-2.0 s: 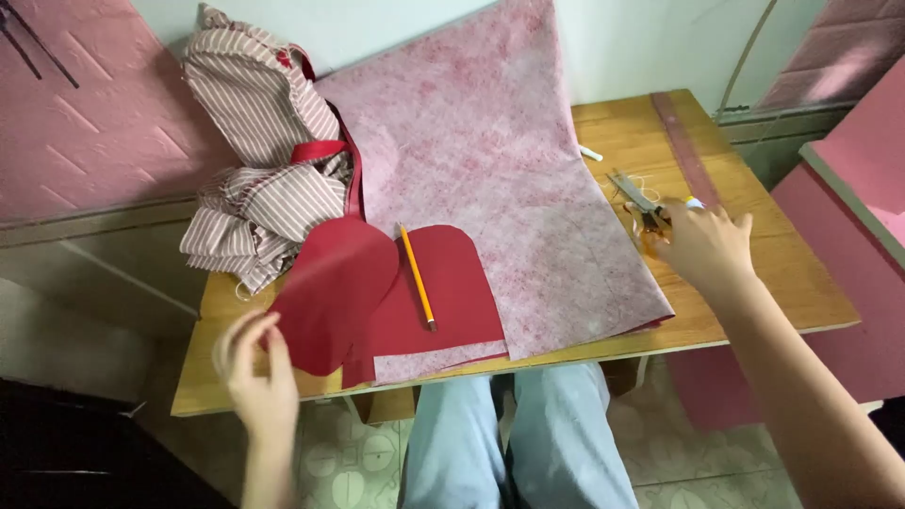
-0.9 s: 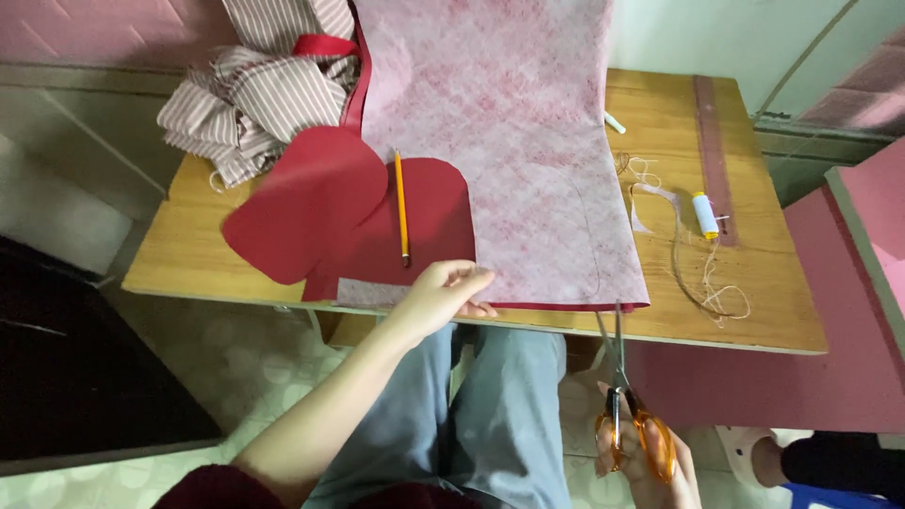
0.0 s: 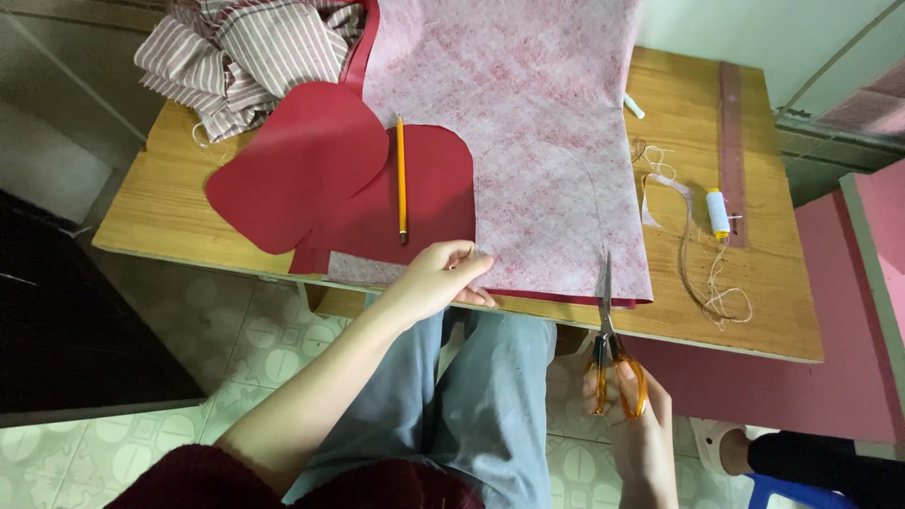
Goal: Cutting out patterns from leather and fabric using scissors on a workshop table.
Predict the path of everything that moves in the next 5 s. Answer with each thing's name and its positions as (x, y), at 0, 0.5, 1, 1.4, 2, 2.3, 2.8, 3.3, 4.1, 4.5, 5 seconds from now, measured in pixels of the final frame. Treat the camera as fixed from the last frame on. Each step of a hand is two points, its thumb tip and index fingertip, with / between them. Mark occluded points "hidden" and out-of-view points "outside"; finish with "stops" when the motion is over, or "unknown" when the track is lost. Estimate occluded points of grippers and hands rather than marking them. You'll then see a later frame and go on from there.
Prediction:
left hand: (494, 258)/(474, 278) (510, 256)/(522, 263) (563, 284)/(578, 299) (556, 283)/(576, 299) stops
right hand: (621, 362)/(594, 382) (621, 366)/(589, 364) (619, 363)/(588, 365) (615, 356)/(586, 368) (613, 357)/(589, 368) (617, 357)/(587, 364) (618, 357)/(589, 370) (618, 358)/(588, 365) (620, 359)/(592, 377) (617, 357)/(590, 370) (618, 359)/(590, 368)

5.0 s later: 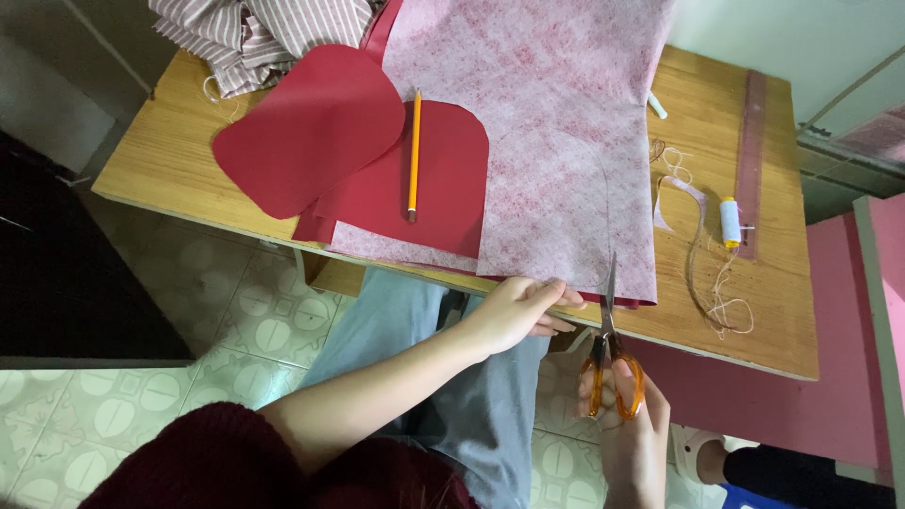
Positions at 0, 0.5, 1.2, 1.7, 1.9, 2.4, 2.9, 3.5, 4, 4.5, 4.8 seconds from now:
orange-handled scissors: (608, 336) (606, 337) (602, 338) (601, 340) (603, 341) (602, 338) (600, 337) (604, 324) (601, 324) (601, 324) (602, 316)
large red leather sheet with mottled pink backing: (520, 102) (519, 103) (518, 102) (519, 105) (513, 126) stops
left hand: (563, 284)/(583, 301) (564, 285)/(582, 301) (561, 284)/(581, 298) (580, 296)/(578, 326) (579, 272)/(591, 246) (572, 279)/(588, 247) stops
right hand: (621, 364)/(591, 370) (617, 362)/(588, 372) (606, 362)/(588, 394) (602, 364)/(582, 379) (604, 364)/(588, 394) (601, 361)/(580, 367) (597, 360)/(579, 373) (603, 349)/(601, 344) (598, 350)/(601, 345) (596, 352)/(602, 343) (602, 343)/(604, 340)

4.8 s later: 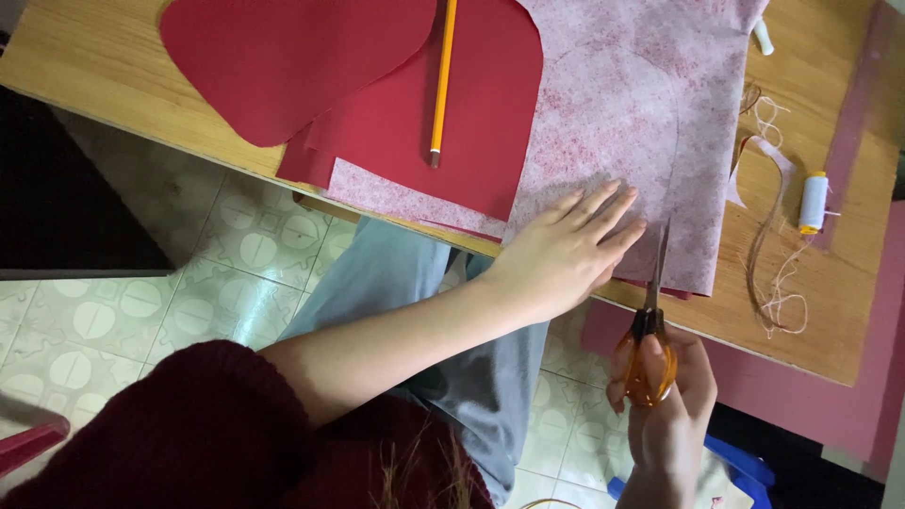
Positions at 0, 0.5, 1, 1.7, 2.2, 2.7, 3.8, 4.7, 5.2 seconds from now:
orange-handled scissors: (652, 310) (657, 283) (655, 281) (650, 280) (648, 279) (648, 278) (644, 276) (666, 249) (669, 245)
left hand: (617, 263)/(643, 223) (613, 262)/(643, 221) (603, 257)/(641, 223) (602, 258)/(637, 220) (604, 260)/(637, 221) (603, 255)/(635, 221) stops
right hand: (647, 343)/(648, 337) (654, 316)/(663, 320) (649, 307)/(646, 315) (641, 304)/(641, 311) (638, 303)/(641, 315) (635, 302)/(643, 310) (633, 298)/(636, 315) (658, 269)/(657, 302) (662, 263)/(660, 293)

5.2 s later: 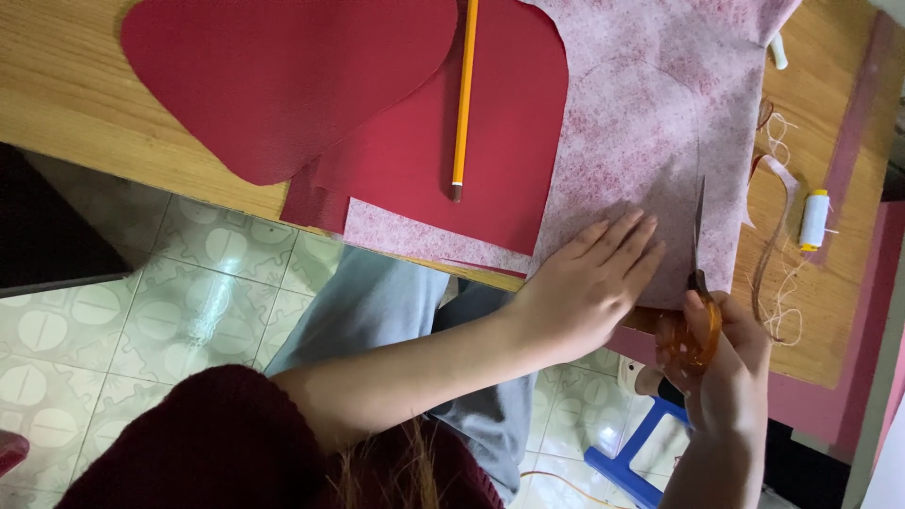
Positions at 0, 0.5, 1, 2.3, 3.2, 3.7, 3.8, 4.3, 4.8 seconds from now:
orange-handled scissors: (697, 279) (703, 278) (703, 277) (706, 261) (701, 268) (699, 273) (699, 274) (696, 275) (701, 271)
large red leather sheet with mottled pink backing: (602, 61) (602, 61) (607, 43) stops
left hand: (624, 284)/(661, 246) (637, 302)/(667, 259) (621, 296)/(659, 278) (643, 294)/(665, 274) stops
right hand: (690, 297)/(687, 326) (702, 299)/(682, 321) (704, 294)/(675, 312) (704, 281)/(675, 304) (697, 285)/(680, 307) (688, 290)/(679, 305) (688, 290)/(677, 302) (683, 289)/(671, 307) (689, 285)/(673, 313)

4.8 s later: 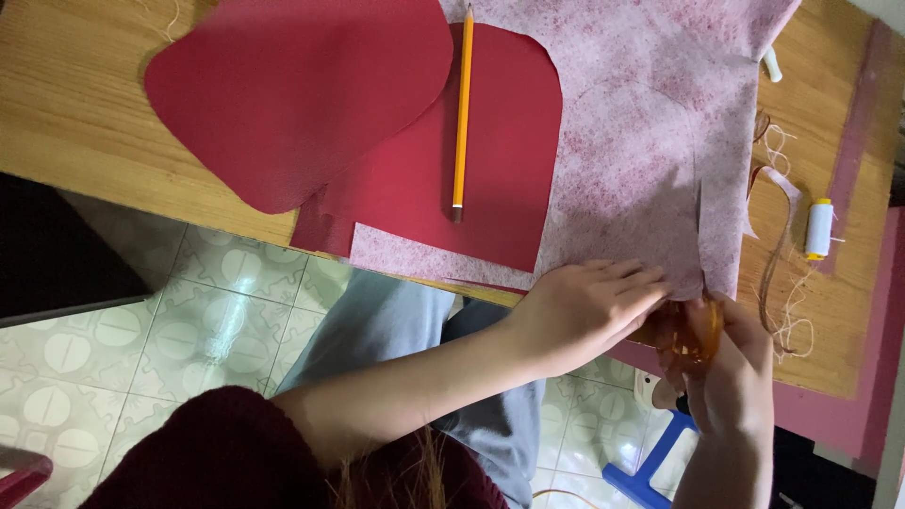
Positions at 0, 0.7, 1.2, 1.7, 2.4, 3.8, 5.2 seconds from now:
orange-handled scissors: (703, 284) (711, 253) (711, 252) (710, 254) (709, 255) (722, 218) (723, 211)
right hand: (691, 299)/(676, 326) (710, 273)/(693, 306) (709, 267)/(683, 294) (695, 281)/(679, 295) (697, 283)/(685, 299) (726, 242)/(709, 284) (735, 227)/(730, 263)

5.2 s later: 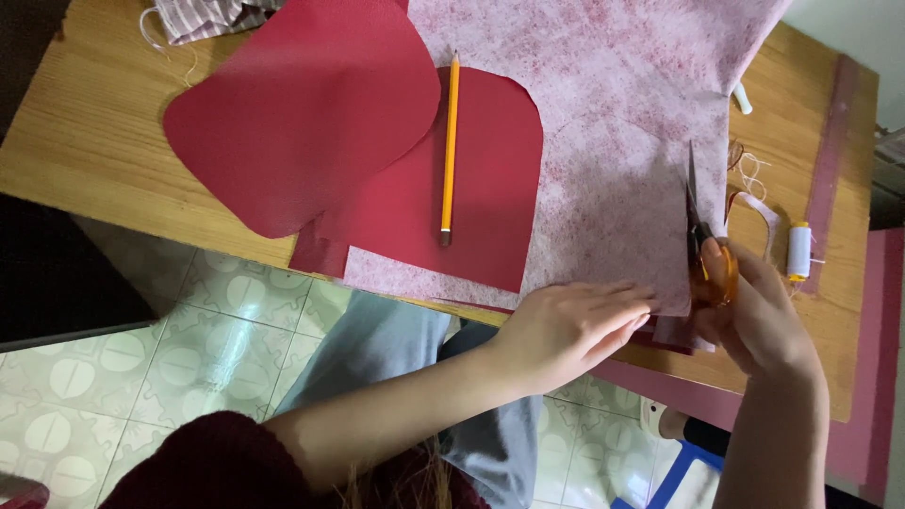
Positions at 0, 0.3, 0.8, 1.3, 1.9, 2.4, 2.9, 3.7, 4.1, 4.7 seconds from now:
orange-handled scissors: (699, 232) (702, 224) (711, 221) (707, 224) (702, 229) (699, 233) (715, 217) (724, 200) (721, 177) (710, 173)
large red leather sheet with mottled pink backing: (575, 103) (576, 103) (579, 103) (580, 104) (582, 105) (583, 104) (586, 101) (598, 101) (606, 94) (604, 92)
right hand: (710, 247)/(709, 281) (716, 236)/(721, 273) (734, 239)/(712, 280) (723, 238)/(727, 282) (717, 241)/(722, 284) (705, 248)/(708, 275) (730, 228)/(745, 259) (743, 237)/(716, 235) (742, 203)/(722, 201) (736, 195)/(734, 194)

